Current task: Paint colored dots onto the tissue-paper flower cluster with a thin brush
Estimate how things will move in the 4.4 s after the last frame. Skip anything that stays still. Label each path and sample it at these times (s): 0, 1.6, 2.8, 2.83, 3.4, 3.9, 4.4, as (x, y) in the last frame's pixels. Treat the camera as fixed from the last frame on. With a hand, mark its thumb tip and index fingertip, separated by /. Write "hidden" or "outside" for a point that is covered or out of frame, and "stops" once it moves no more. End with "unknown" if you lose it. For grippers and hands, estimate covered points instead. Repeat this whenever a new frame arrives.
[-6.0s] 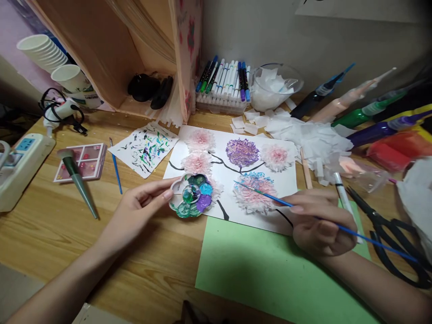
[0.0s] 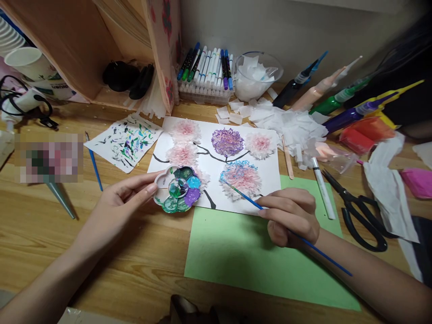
thin blue paintbrush: hidden (309, 211) (303, 188) (308, 190) (277, 218) (247, 244) (243, 239)

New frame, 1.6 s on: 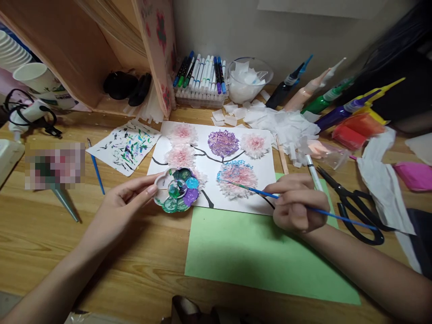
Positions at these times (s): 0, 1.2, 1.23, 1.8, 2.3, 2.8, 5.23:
thin blue paintbrush: (299, 205) (294, 183) (298, 185) (269, 212) (242, 239) (238, 234) hidden
left hand: (160, 183)/(162, 175) (158, 185)/(159, 173) (158, 185)/(159, 173) (159, 184)/(162, 174) (154, 184)/(157, 171) stops
right hand: (298, 197)/(278, 201) (295, 180)/(280, 188) (296, 180)/(281, 189) unknown

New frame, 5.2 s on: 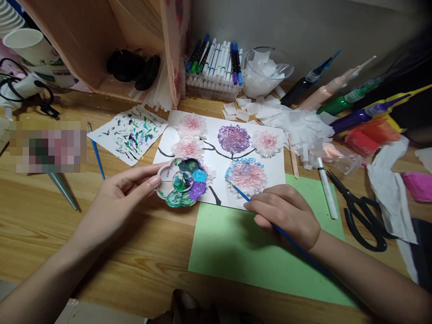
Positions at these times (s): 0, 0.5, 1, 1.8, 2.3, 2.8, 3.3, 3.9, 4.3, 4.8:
flower-shaped paint palette: (181, 182) (183, 184) (183, 184) (182, 182) (182, 181) (238, 125) (271, 123) (268, 130) (257, 125) (240, 111)
thin blue paintbrush: hidden hidden (327, 219) (306, 174) (323, 173) hidden hidden hidden outside (311, 168)
left hand: (161, 178)/(161, 162) (166, 178)/(168, 164) (168, 178)/(171, 167) (164, 178)/(165, 164) (165, 176)/(166, 164) (218, 108)/(229, 108) (283, 90)/(279, 98) (280, 97)/(273, 113) (268, 92)/(261, 104) (248, 82)/(245, 92)

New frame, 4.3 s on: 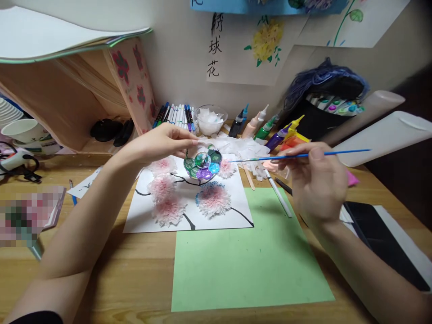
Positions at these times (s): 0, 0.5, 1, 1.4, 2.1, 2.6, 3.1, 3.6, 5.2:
flower-shaped paint palette: (203, 162) (191, 154) (191, 153) (194, 156) (205, 173) (207, 177) (208, 178) (195, 161) (179, 147)
thin blue paintbrush: (300, 157) (254, 183) (252, 183) (255, 182) (280, 173) (273, 188) (271, 182) (270, 172) (256, 178)
left hand: (201, 143)/(203, 148) (189, 138)/(193, 141) (190, 136)/(191, 138) (194, 139)/(195, 144) (210, 158)/(208, 165) (213, 163)/(208, 170) (213, 162)/(211, 168) (197, 145)/(195, 149) (167, 131)/(165, 126)
right hand: (310, 148)/(291, 154) (262, 175)/(252, 182) (258, 175)/(251, 180) (263, 174)/(255, 180) (286, 168)/(271, 174) (267, 186)/(251, 191) (268, 182)/(252, 185) (278, 168)/(267, 170) (261, 172)/(256, 177)

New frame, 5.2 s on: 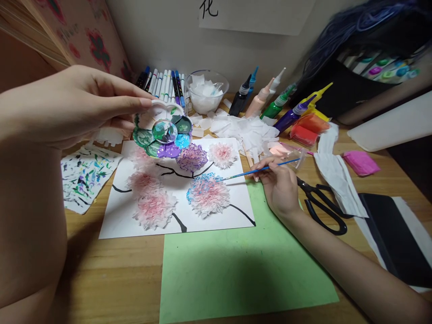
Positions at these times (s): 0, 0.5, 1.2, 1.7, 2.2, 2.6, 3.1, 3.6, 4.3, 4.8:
flower-shaped paint palette: (163, 131) (176, 144) (173, 140) (172, 139) (182, 153) (192, 167) (194, 168) (183, 153) (183, 152) (185, 156)
thin blue paintbrush: (261, 169) (261, 169) (257, 158) (262, 161) (276, 159) (311, 183) (289, 179) (273, 177) (261, 177) (267, 178)
left hand: (138, 108)/(141, 102) (173, 120)/(171, 124) (171, 118)/(166, 119) (170, 115)/(166, 117) unknown
right hand: (268, 162)/(261, 168) (272, 161)/(262, 167) (262, 146)/(245, 163) (264, 151)/(246, 167) (283, 149)/(259, 165) (300, 178)/(262, 181) (278, 175)/(250, 181) (281, 170)/(268, 180) (269, 169)/(257, 178) (273, 169)/(260, 179)

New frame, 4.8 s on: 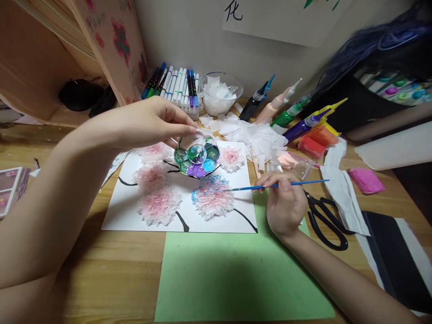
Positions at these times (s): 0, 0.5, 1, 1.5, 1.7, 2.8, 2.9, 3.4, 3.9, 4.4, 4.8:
flower-shaped paint palette: (196, 156) (204, 169) (200, 160) (197, 156) (197, 156) (198, 157) (198, 157) (206, 171) (202, 164) stops
thin blue paintbrush: (277, 185) (286, 192) (296, 188) (283, 196) (286, 198) (291, 207) (297, 205) (280, 206) (283, 187) (276, 184) (275, 183)
left hand: (201, 132)/(196, 142) (210, 151)/(198, 160) (205, 140)/(200, 149) (202, 136)/(196, 142) (202, 135)/(197, 142) (202, 137)/(197, 142) (203, 137)/(198, 143) (215, 156)/(203, 165) (211, 145)/(201, 155) (208, 142)/(199, 149) (208, 144)/(201, 151)
right hand: (284, 178)/(269, 186) (289, 192)/(268, 190) (312, 185)/(295, 187) (287, 194)/(273, 196) (291, 195)/(275, 197) (295, 203)/(274, 206) (299, 202)/(279, 204) (278, 208)/(264, 203) (294, 181)/(285, 187) (287, 179)/(279, 184) (288, 178)/(279, 182)

